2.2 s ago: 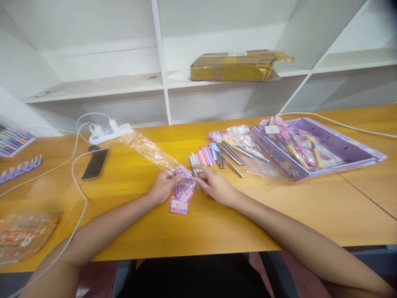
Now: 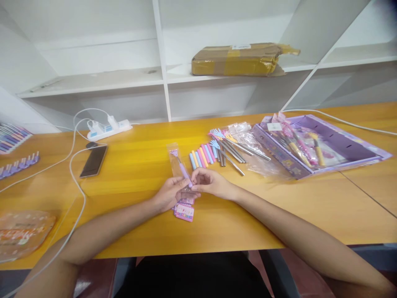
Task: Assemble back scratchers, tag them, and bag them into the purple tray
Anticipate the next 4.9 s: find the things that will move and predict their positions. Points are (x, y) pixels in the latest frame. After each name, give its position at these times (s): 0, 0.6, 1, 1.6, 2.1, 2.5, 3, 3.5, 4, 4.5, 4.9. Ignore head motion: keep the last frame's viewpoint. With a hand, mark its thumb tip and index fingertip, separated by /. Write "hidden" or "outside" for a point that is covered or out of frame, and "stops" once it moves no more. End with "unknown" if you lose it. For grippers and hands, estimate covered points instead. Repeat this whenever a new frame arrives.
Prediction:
purple back scratcher: (183, 170) (180, 164) (179, 163) (174, 163) (173, 163) (171, 163) (171, 164) (174, 168) (178, 169) (182, 170) (191, 189)
clear plastic sleeve bag: (181, 169) (177, 160) (176, 160) (171, 159) (170, 160) (166, 157) (166, 157) (169, 161) (172, 160) (177, 163) (183, 182)
left hand: (190, 180)/(194, 183) (193, 184)/(194, 184) (192, 183)/(194, 184) (190, 184)/(192, 183) (190, 182)/(192, 182) (192, 184)/(195, 179) (188, 181)/(194, 185) (196, 190)/(200, 197) (195, 190)/(201, 203) (193, 191)/(198, 206) (197, 207)/(196, 218)
right hand: (193, 190)/(193, 183) (190, 192)/(194, 182) (191, 189)/(193, 181) (196, 199)/(188, 195) (194, 195)/(192, 194) (193, 191)/(191, 189) (191, 189)/(191, 181) (192, 187)/(193, 176) (193, 190)/(200, 193) (196, 187)/(198, 194) (190, 184)/(186, 183)

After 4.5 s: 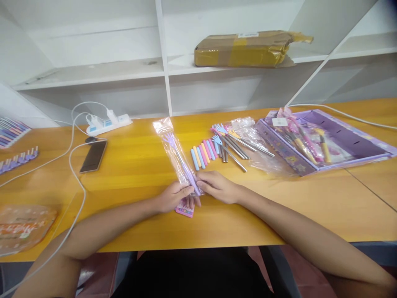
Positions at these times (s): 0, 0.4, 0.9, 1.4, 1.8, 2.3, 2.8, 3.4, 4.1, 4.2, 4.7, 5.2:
purple back scratcher: (184, 166) (192, 185) (200, 184) (190, 224) (191, 226) stops
clear plastic sleeve bag: (178, 158) (184, 178) (194, 178) (186, 220) (188, 223) stops
pink and purple tag card: hidden hidden hidden hidden hidden (209, 168) (194, 168) (192, 172) stops
left hand: (195, 187)/(199, 202) (199, 203)/(197, 214) (185, 184)/(188, 200) (182, 168)/(181, 162) (185, 174)/(186, 169) (183, 167)/(183, 168) (184, 168)/(186, 169) (189, 176)/(188, 170) (189, 175)/(188, 169) (188, 174)/(187, 169) (187, 173)/(185, 163) (189, 176)/(193, 167)
right hand: (198, 183)/(200, 190) (192, 180)/(188, 179) (196, 178)/(199, 184) (193, 187)/(199, 195) (194, 185)/(198, 178) (207, 173)/(208, 173) (200, 169)/(191, 159) (201, 172)/(190, 166) (198, 176)/(191, 170) (199, 176)/(191, 170) (201, 171)/(190, 169) (202, 172)/(191, 164)

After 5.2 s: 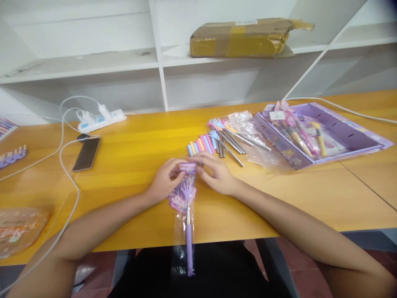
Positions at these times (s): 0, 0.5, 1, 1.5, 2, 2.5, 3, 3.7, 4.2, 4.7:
purple back scratcher: (189, 226) (189, 225) (189, 225) (188, 225) (191, 224) (195, 219) (260, 109) (305, 129) (310, 129) (310, 129)
clear plastic sleeve bag: (184, 222) (184, 222) (184, 221) (184, 221) (185, 221) (190, 217) (256, 104) (302, 127) (307, 127) (307, 127)
pink and purple tag card: (187, 167) (187, 169) (187, 169) (184, 169) (185, 169) (180, 163) (238, 72) (287, 103) stops
blue handle grip: (190, 151) (190, 151) (190, 151) (190, 151) (190, 151) (190, 151) (190, 151) (190, 151) (190, 152) (174, 158)
telescopic rod with blue claw: (228, 151) (228, 151) (228, 151) (228, 151) (228, 151) (228, 151) (228, 151) (228, 151) (227, 144) (249, 122)
left hand: (186, 173)/(189, 163) (185, 175)/(193, 165) (186, 175)/(190, 164) (184, 172)/(185, 166) (186, 172)/(186, 165) (184, 172)/(179, 164) (175, 162)/(174, 163) (182, 176)/(185, 176) (189, 175)/(196, 157) (174, 160)/(177, 157)
right hand: (198, 168)/(187, 160) (199, 169)/(187, 160) (199, 169)/(187, 160) (198, 179)/(186, 178) (199, 178)/(191, 181) (197, 194)/(198, 198) (254, 119)/(250, 121) (283, 119)/(275, 117) (224, 148)/(230, 152) (242, 122)/(242, 131)

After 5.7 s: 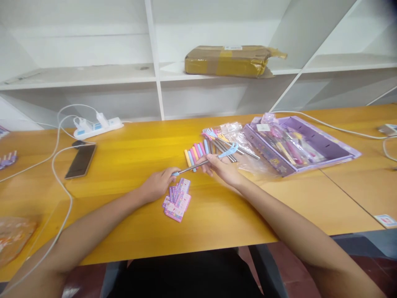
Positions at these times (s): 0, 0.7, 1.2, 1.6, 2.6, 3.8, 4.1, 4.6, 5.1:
telescopic rod with blue claw: (205, 162) (202, 163) (199, 164) (204, 156) (200, 157) (194, 161) (193, 162) (192, 164) (191, 166)
left hand: (173, 177)/(178, 172) (173, 178)/(177, 173) (175, 177)/(177, 172) (176, 174)/(175, 179) stops
right hand: (207, 155)/(197, 165) (203, 157)/(195, 168) (199, 158)/(192, 168) (231, 136)/(224, 146) (220, 141)/(217, 136) (205, 154)/(204, 145) (204, 158)/(201, 152) (200, 163)/(200, 153) (197, 167)/(199, 156)

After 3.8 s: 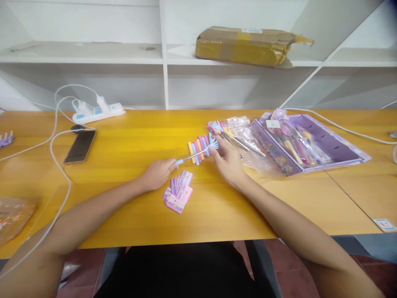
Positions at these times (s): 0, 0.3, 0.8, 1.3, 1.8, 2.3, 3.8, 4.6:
blue handle grip: (178, 163) (179, 163) (179, 163) (180, 163) (179, 163) (174, 166) (119, 160) (172, 169)
telescopic rod with blue claw: (200, 152) (199, 154) (198, 156) (196, 157) (194, 157) (185, 165) (216, 147) (189, 170)
left hand: (177, 165)/(175, 171) (177, 165)/(175, 171) (177, 165)/(176, 171) (177, 165)/(176, 170) (178, 165)/(175, 171) (178, 172)/(173, 173) (114, 164)/(122, 165) (168, 171)/(166, 172)
right hand: (211, 147)/(210, 138) (209, 150)/(206, 144) (204, 155)/(205, 145) (201, 159)/(203, 149) (204, 156)/(201, 149) (201, 163)/(194, 161) (313, 137)/(302, 136) (202, 175)/(204, 181)

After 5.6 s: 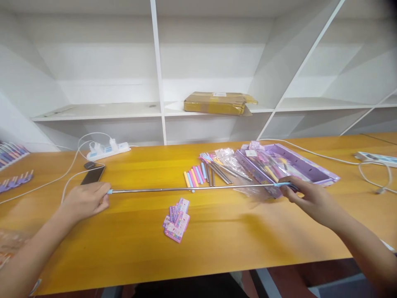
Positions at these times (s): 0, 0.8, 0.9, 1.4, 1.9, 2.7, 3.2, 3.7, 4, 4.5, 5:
blue handle grip: (110, 192) (132, 184) (144, 183) (152, 191) (166, 189) (107, 181) (121, 174) (128, 180) (140, 178) (168, 188) (174, 195)
telescopic rod with blue claw: (200, 188) (200, 176) (197, 174) (178, 191) (179, 189) (193, 179) (207, 170) (207, 171) (203, 165) (183, 182) (191, 192)
left hand: (105, 194)/(100, 198) (129, 186)/(125, 191) (141, 186)/(138, 191) (164, 195)/(163, 194) (163, 191)/(161, 192) (104, 184)/(99, 188) (119, 178)/(113, 181) (127, 184)/(119, 189) (140, 181)/(134, 184) (169, 190)/(167, 193) (174, 197)/(171, 201)

